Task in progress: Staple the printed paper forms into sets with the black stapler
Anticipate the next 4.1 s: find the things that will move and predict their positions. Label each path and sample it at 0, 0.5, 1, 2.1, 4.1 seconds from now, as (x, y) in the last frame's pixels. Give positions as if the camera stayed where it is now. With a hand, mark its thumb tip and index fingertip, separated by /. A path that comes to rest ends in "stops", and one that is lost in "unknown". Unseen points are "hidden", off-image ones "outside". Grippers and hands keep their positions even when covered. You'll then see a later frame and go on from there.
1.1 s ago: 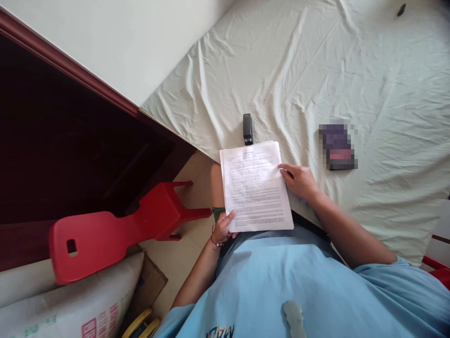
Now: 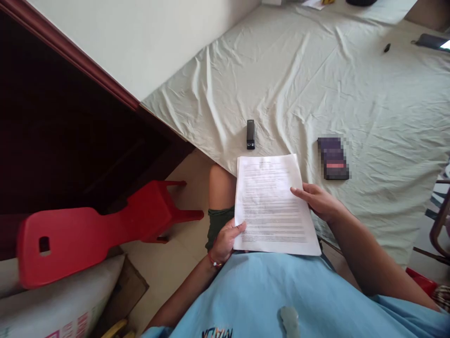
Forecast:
stack of printed paper forms: (273, 204) (271, 163) (278, 167) (280, 201) (273, 186)
left hand: (249, 223)/(254, 218) (243, 176)/(241, 161) (260, 170)/(258, 165) (265, 183)/(268, 183) (252, 164)/(253, 175)
right hand: (288, 191)/(287, 194) (293, 175)/(289, 169) (295, 164)/(289, 157) (270, 152)/(266, 156) (267, 145)/(257, 137)

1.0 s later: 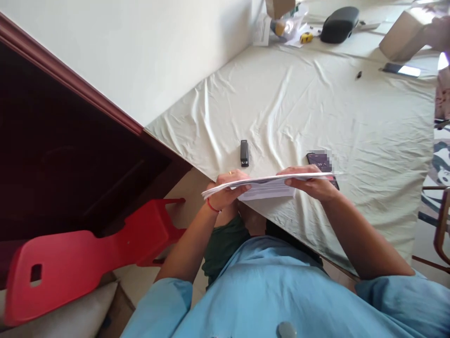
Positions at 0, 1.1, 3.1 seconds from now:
stack of printed paper forms: (269, 185) (274, 217) (268, 203)
left hand: (252, 189)/(251, 183) (258, 201)/(263, 200) (247, 182)/(249, 192)
right hand: (283, 182)/(279, 175) (262, 171)/(259, 174) (260, 164)/(251, 157)

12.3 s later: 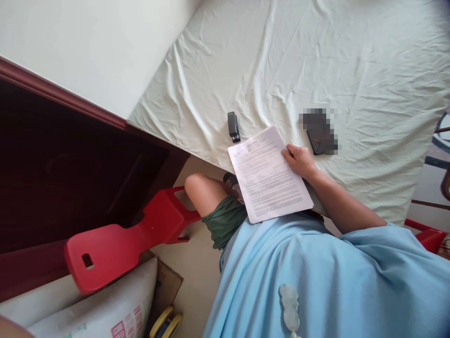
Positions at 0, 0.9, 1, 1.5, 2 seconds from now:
stack of printed paper forms: (269, 176) (270, 174) (267, 175) (267, 162) (267, 170)
right hand: (282, 151)/(291, 157) (282, 151)/(292, 157) (283, 149)/(293, 156) (290, 143)/(289, 147) (287, 145)/(289, 148)

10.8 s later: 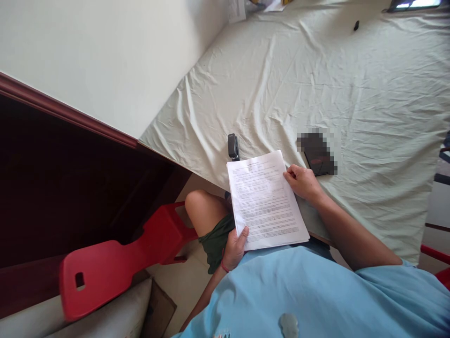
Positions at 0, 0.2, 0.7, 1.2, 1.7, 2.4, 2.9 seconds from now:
left hand: (248, 227)/(253, 219) (248, 227)/(252, 219) (240, 218)/(242, 215) (240, 207)/(243, 209) (244, 208)/(248, 204) (244, 207)/(249, 203) (245, 210)/(253, 204)
right hand: (285, 173)/(287, 178) (285, 175)/(285, 169) (285, 176)/(284, 177) (285, 176)/(286, 173) (283, 177)/(283, 173) (281, 179)/(283, 173) (258, 163)/(256, 159)

